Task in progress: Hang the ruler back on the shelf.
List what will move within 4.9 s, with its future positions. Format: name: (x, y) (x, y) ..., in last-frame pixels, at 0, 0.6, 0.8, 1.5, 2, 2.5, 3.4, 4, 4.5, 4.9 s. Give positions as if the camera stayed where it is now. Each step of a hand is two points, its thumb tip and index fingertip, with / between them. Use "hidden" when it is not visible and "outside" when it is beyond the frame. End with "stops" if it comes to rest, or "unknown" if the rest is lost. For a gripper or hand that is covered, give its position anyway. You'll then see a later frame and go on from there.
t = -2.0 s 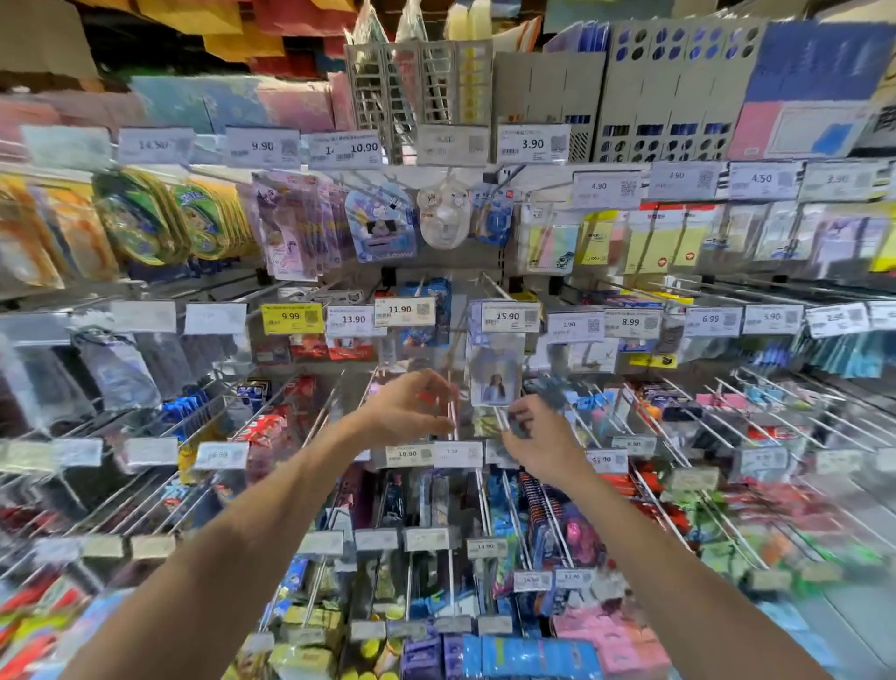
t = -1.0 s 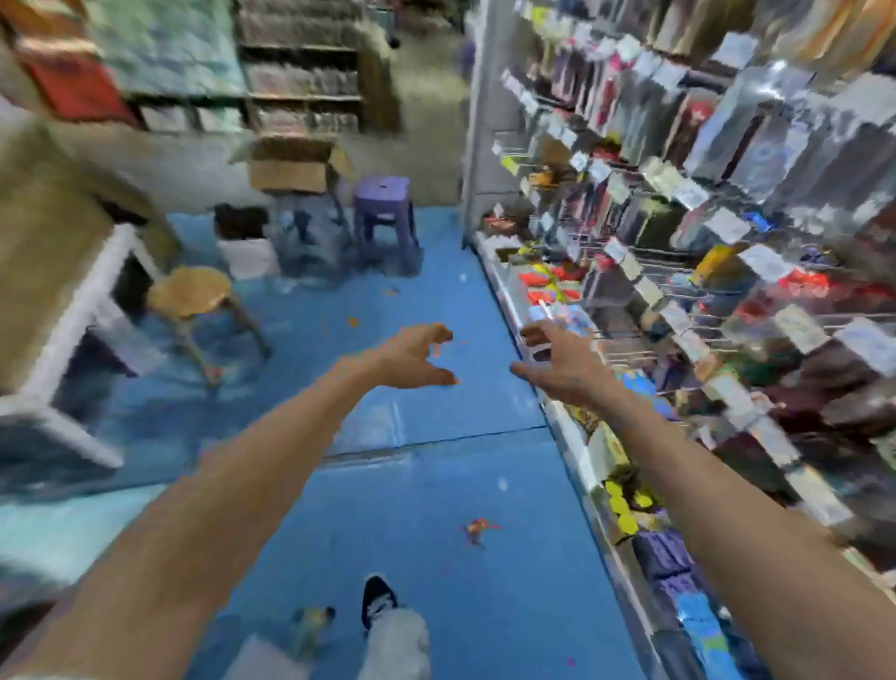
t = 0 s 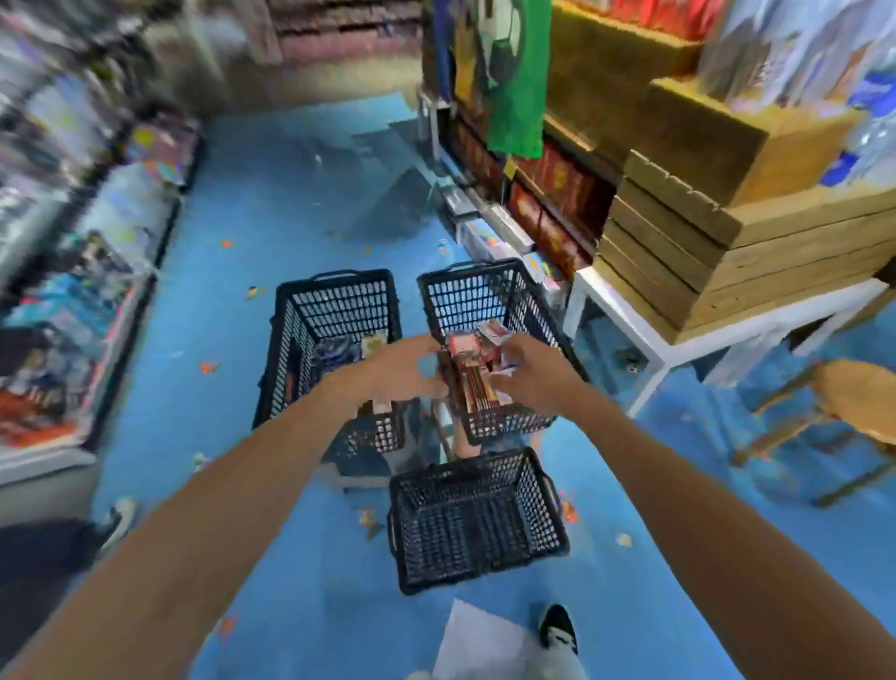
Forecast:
bunch of pink packaged rulers: (381, 400) (381, 400) (381, 400) (378, 406) (366, 403) (372, 409) (373, 408) (373, 408) (365, 413) (366, 415)
left hand: (455, 395)/(442, 352) (360, 368)/(343, 355) (356, 384)/(343, 378) (378, 415)/(377, 415) (374, 405)/(377, 407) (370, 416)/(373, 411) (377, 407)/(379, 412) (382, 400)/(379, 411) (364, 413)/(362, 413) (364, 413)/(364, 409)
right hand: (497, 382)/(507, 362) (370, 336)/(379, 332) (360, 360)/(369, 359) (373, 408)/(382, 412) (367, 398)/(368, 405) (368, 411)/(379, 416) (379, 409)/(375, 416) (375, 388)/(367, 408) (380, 414)/(384, 413) (389, 418)/(398, 411)

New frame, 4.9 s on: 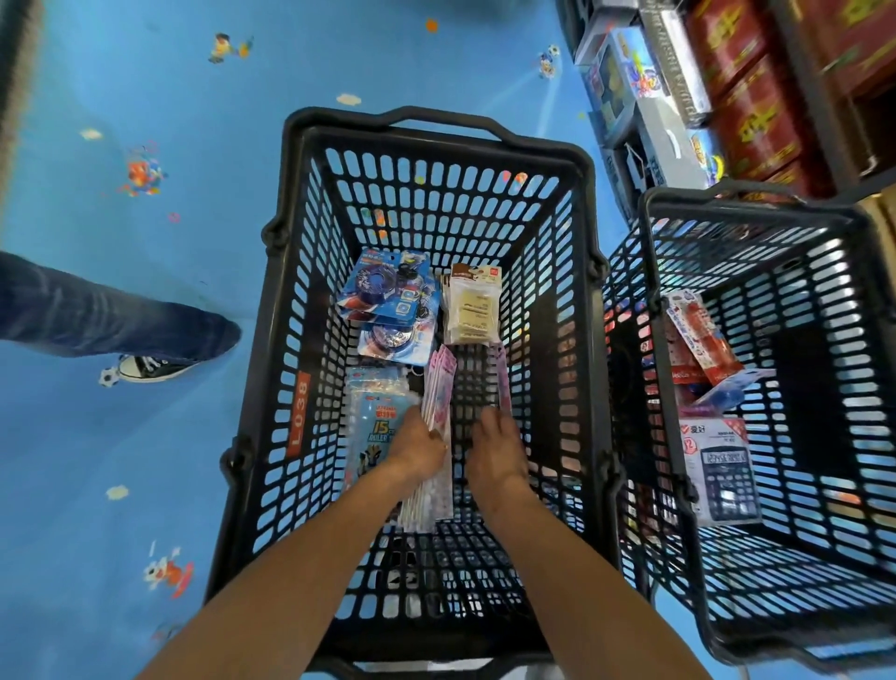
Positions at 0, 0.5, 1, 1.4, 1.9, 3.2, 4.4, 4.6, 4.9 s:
bunch of pink packaged rulers: (434, 437) (429, 438) (438, 438) (439, 442) (568, 450) hidden hidden hidden hidden
left hand: (433, 436)/(429, 415) (427, 435)/(436, 408) (449, 434)/(462, 414) (445, 414)/(473, 429) (564, 431)/(578, 424) unknown
right hand: (481, 463)/(493, 441) (510, 460)/(509, 424) (455, 441)/(467, 411) (449, 445)/(444, 424) (576, 509)/(559, 438) unknown

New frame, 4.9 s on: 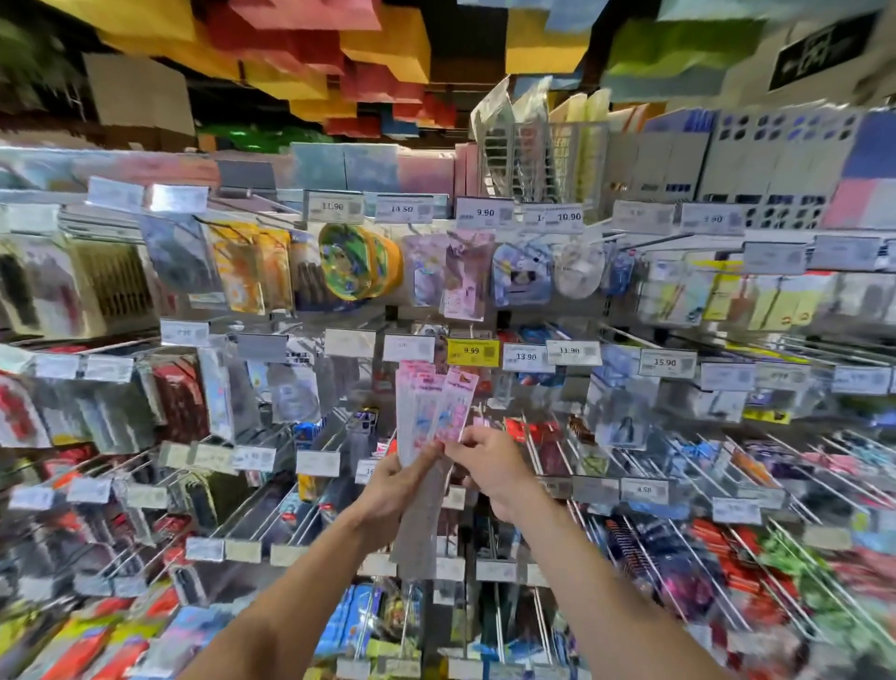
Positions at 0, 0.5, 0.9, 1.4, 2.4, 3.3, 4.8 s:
bunch of pink packaged rulers: (417, 470) (457, 471) (548, 498) (535, 522) (444, 469) (446, 480) (451, 486)
pink packaged ruler: (445, 442) (510, 511) (589, 552) (590, 565) (488, 520) (480, 521) (483, 559)
left hand: (439, 447)/(451, 453) (472, 445)/(470, 483) (567, 476)/(553, 514) (561, 505)/(555, 526) (464, 467)/(467, 465) (465, 472)/(467, 477) (479, 488)/(467, 476)
right hand: (443, 444)/(450, 455) (500, 475)/(509, 490) (587, 523)/(597, 534) (596, 541)/(609, 552) (493, 522)/(488, 522) (482, 509)/(478, 505) (453, 524)/(466, 517)

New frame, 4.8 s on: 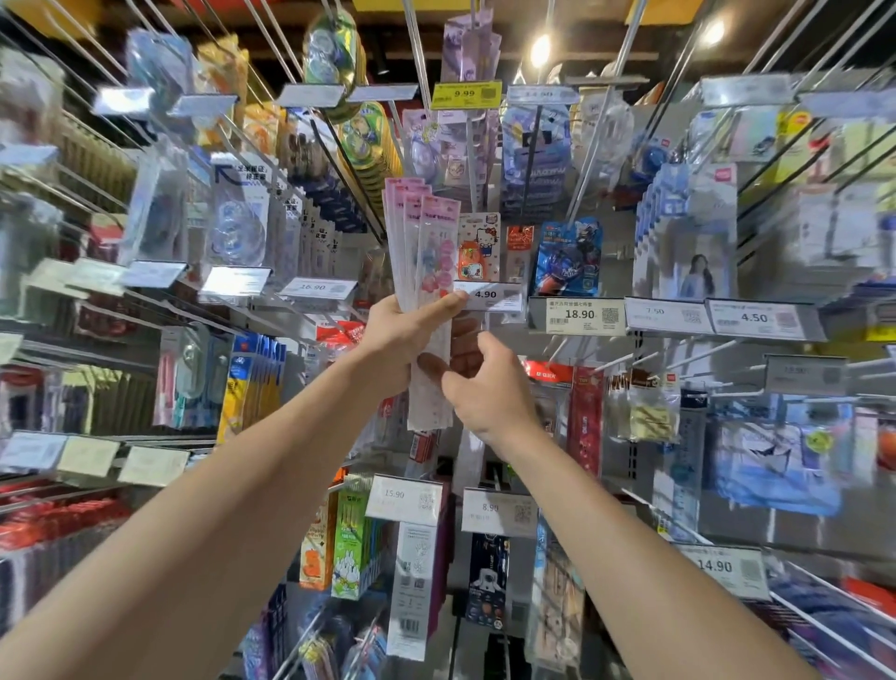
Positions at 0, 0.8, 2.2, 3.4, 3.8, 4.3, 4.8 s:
pink packaged ruler: hidden (492, 459) (473, 423) hidden hidden hidden hidden
left hand: (469, 299)/(453, 306) (433, 260)/(431, 298) (450, 270)/(449, 302) (451, 260)/(444, 300) (448, 265)/(443, 300) (456, 258)/(443, 299) (442, 272)/(441, 300)
right hand: (421, 355)/(446, 364) (490, 483)/(495, 491) (481, 426)/(485, 439) (483, 437)/(476, 421) (477, 435)/(483, 430) (493, 445)/(474, 421) (485, 414)/(477, 413)

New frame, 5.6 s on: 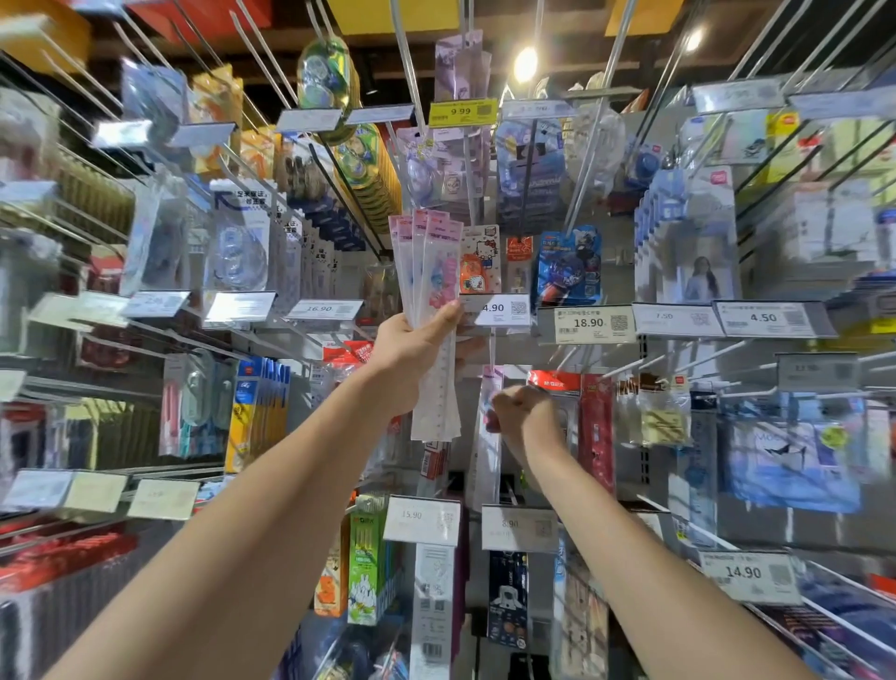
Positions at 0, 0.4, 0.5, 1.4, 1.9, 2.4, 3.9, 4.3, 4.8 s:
pink packaged ruler: (487, 435) (485, 462) (485, 462) hidden hidden hidden hidden hidden hidden
pink packaged ruler: hidden hidden hidden hidden hidden hidden (501, 443) (498, 442) (484, 421)
left hand: (463, 308)/(459, 322) (465, 290)/(455, 319) (463, 269)/(444, 320) (444, 285)/(450, 319) (448, 279)/(448, 321) (444, 297)/(458, 321) (441, 280)/(446, 323) (436, 291)/(447, 327) (441, 280)/(452, 323)
right hand: (496, 406)/(490, 415) (422, 364)/(444, 367) (428, 366)/(444, 367) (512, 486)/(503, 468) (504, 467)/(498, 456) (493, 459)/(501, 454) (518, 509)/(511, 515) (513, 500)/(507, 509) (492, 442)/(493, 440)

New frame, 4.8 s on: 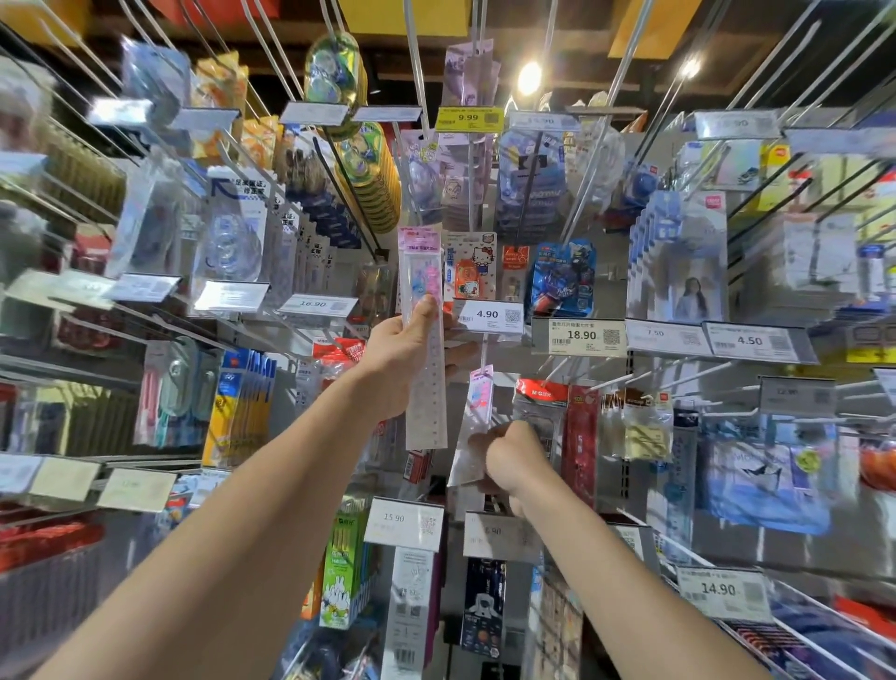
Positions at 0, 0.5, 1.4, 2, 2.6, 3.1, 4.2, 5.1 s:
pink packaged ruler: (473, 426) (464, 472) hidden hidden hidden hidden hidden hidden
pink packaged ruler: hidden hidden (480, 467) (487, 450) (483, 459) (489, 458) (495, 462) (472, 441)
left hand: (439, 283)/(446, 327) (450, 308)/(455, 329) (434, 289)/(440, 315) (445, 288)/(449, 324) (440, 298)/(452, 327) (437, 301)/(452, 328) (450, 289)/(453, 326) (438, 303)/(455, 331)
right hand: (479, 448)/(480, 447) (462, 371)/(461, 402) (499, 513)/(486, 509) (503, 488)/(488, 465) (494, 486)/(485, 482) (491, 481)/(508, 495) (497, 476)/(513, 498) (477, 450)/(490, 448)

